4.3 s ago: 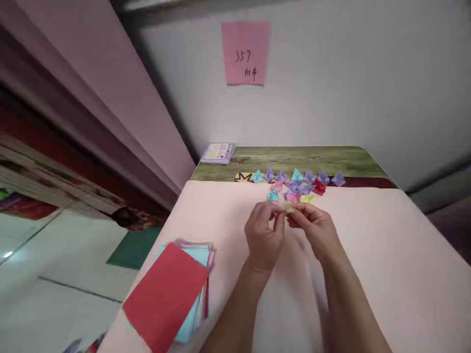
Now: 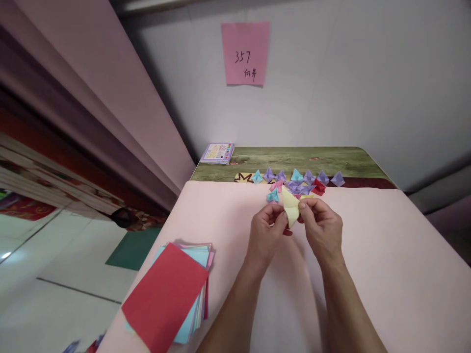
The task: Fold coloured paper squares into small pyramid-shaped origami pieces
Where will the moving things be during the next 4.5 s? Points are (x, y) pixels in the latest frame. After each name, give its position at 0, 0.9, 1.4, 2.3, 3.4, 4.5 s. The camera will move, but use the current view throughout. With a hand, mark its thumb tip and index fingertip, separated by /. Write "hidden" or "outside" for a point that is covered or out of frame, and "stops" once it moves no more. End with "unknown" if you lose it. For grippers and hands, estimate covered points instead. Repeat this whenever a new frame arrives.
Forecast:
pale yellow origami piece: (291, 207) (290, 208) (289, 206) (281, 214) stops
left hand: (291, 213)/(291, 216) (289, 216)/(294, 216) (285, 215)/(285, 213) (281, 212)/(281, 215) (282, 216)/(279, 219) (279, 211)/(278, 214)
right hand: (301, 204)/(298, 207) (296, 204)/(295, 209) (296, 205)/(295, 208) (289, 209)/(283, 210) (289, 220)/(289, 221) (289, 217)/(286, 221)

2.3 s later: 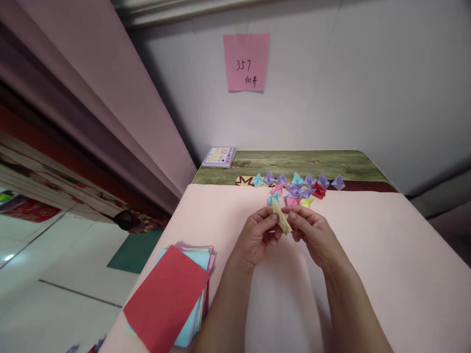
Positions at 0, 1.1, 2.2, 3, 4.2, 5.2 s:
left hand: (281, 215)/(281, 219) (282, 219)/(280, 223) (279, 215)/(279, 217) (279, 215)/(278, 216) (293, 222)/(287, 228) (287, 215)/(285, 219)
right hand: (289, 213)/(284, 213) (289, 224)/(289, 224) (289, 220)/(287, 225) (286, 217)/(284, 210) (288, 212)/(288, 211) (289, 216)/(285, 214)

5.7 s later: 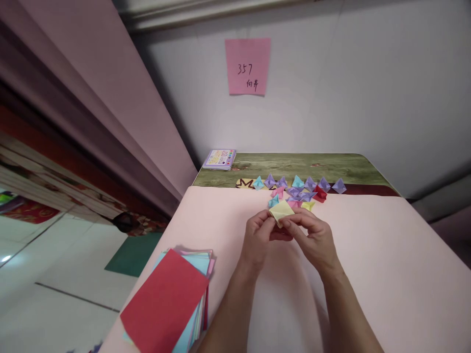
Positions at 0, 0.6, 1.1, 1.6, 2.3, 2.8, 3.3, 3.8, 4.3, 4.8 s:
pale yellow origami piece: (281, 212) (281, 213) (284, 217) (285, 214) (282, 220) (283, 217) (287, 213) (283, 216) (284, 221) (284, 225)
left hand: (281, 215)/(287, 218) (282, 214)/(282, 219) (281, 216)/(279, 214) (284, 216)/(283, 218) (292, 222)/(290, 225) (296, 224)/(291, 233) (292, 224)/(280, 219) (283, 218)/(279, 220) (281, 218)/(282, 226) (282, 221)/(281, 227)
right hand: (285, 223)/(281, 222) (286, 218)/(287, 220) (291, 215)/(290, 214) (290, 215)/(291, 217) (290, 216)/(289, 219) (291, 215)/(291, 217) (293, 213)/(293, 214) (291, 215)/(290, 213) (292, 214)/(282, 215) (287, 222)/(291, 233)

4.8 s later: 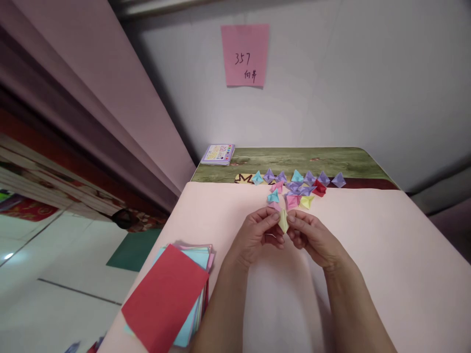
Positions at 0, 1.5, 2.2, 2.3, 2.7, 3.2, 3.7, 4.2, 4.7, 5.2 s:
pale yellow origami piece: (283, 220) (283, 218) (282, 215) (282, 214) (282, 212) (278, 214) (280, 214) stops
left hand: (282, 215)/(280, 222) (286, 212)/(276, 213) (281, 210)/(278, 209) (281, 210)/(278, 209) (284, 214)/(279, 216) (284, 217)/(277, 214) (284, 221)/(281, 221) (288, 217)/(284, 206) (286, 216)/(284, 206) (285, 217)/(277, 205)
right hand: (287, 217)/(291, 228) (285, 211)/(287, 214) (285, 213)/(284, 209) (285, 214)/(285, 212) (285, 215)/(289, 218) (281, 215)/(282, 212) (285, 214)/(285, 217) (286, 215)/(286, 203) stops

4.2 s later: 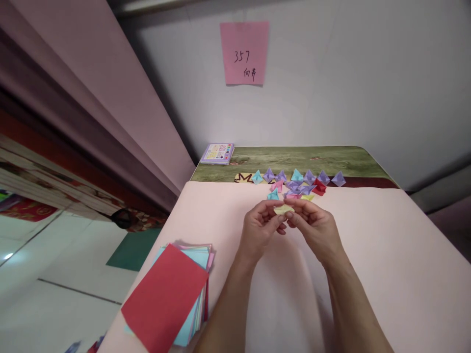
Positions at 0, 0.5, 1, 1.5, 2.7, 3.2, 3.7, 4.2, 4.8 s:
pale yellow origami piece: (283, 209) (283, 209) (283, 211) (283, 213) (279, 215) (281, 212) (279, 211) (279, 212) (276, 217)
left hand: (288, 216)/(284, 205) (286, 215)/(284, 205) (285, 216)/(276, 204) (283, 214)/(283, 208) (277, 206)/(278, 210) (285, 217)/(279, 209) (281, 211)/(278, 208) (281, 216)/(279, 209) (272, 216)/(272, 214)
right hand: (286, 214)/(286, 202) (287, 214)/(284, 203) (284, 217)/(286, 200) (288, 214)/(283, 209) (283, 215)/(284, 207) (286, 213)/(285, 212) (282, 215)/(284, 210) (282, 215)/(282, 213) (286, 220)/(279, 211)

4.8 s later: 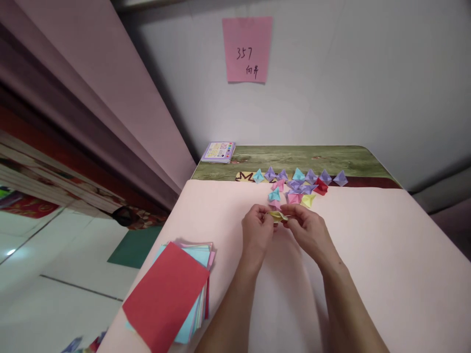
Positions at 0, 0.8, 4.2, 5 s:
pale yellow origami piece: (277, 216) (278, 216) (286, 256) (286, 256)
left hand: (273, 215)/(273, 213) (275, 216)/(277, 213) (252, 247)/(244, 231) (194, 296)/(187, 299)
right hand: (287, 219)/(280, 210) (285, 218)/(283, 224) unknown

